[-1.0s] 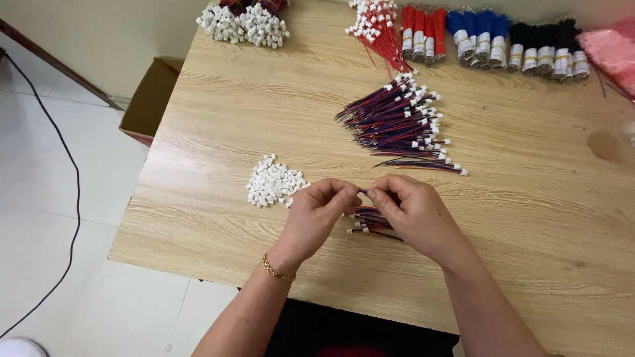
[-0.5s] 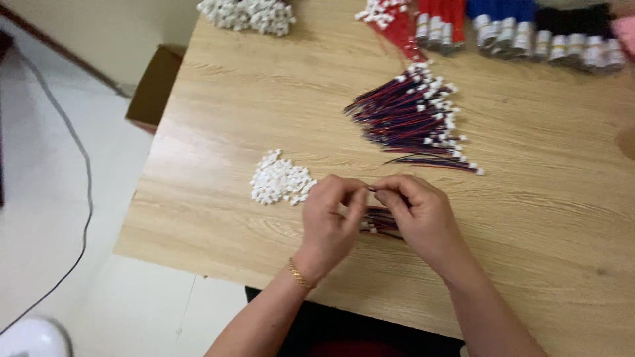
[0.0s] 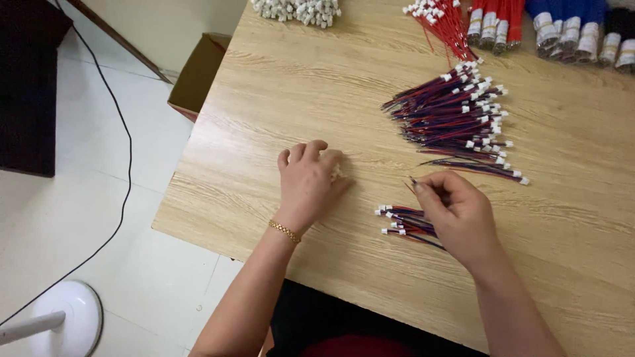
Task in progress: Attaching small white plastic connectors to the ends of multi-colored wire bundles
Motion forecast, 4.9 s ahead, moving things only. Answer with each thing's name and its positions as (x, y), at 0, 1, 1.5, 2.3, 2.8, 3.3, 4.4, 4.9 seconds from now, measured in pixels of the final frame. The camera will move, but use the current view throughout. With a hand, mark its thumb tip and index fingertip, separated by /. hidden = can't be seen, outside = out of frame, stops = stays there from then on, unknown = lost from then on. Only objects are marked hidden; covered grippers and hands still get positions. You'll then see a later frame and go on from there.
multi-colored wire bundle: (415, 183) (411, 198) (420, 210) (420, 213) (419, 213) (417, 212) (419, 208) (421, 201)
small white plastic connector: hidden (390, 184) (403, 201) (405, 207) (405, 209) (404, 209) (411, 206) (407, 197)
left hand: (346, 183)/(339, 159) (385, 188)/(388, 178) (397, 200)/(408, 193) (397, 205)/(407, 199) (396, 206)/(406, 199) (398, 203)/(411, 200) (407, 205)/(414, 200) (404, 195)/(412, 191)
right hand: (419, 188)/(419, 190) (416, 204)/(415, 202) (423, 215)/(425, 215) (425, 217)/(427, 217) (423, 218)/(427, 218) (422, 216)/(425, 219) (424, 214)/(423, 215) (415, 214)/(411, 206)

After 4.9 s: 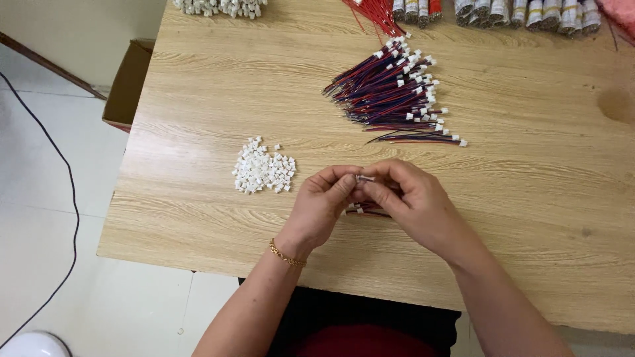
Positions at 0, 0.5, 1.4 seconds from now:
right hand: (361, 192)/(357, 185) (370, 192)/(372, 191) (373, 188)/(375, 192)

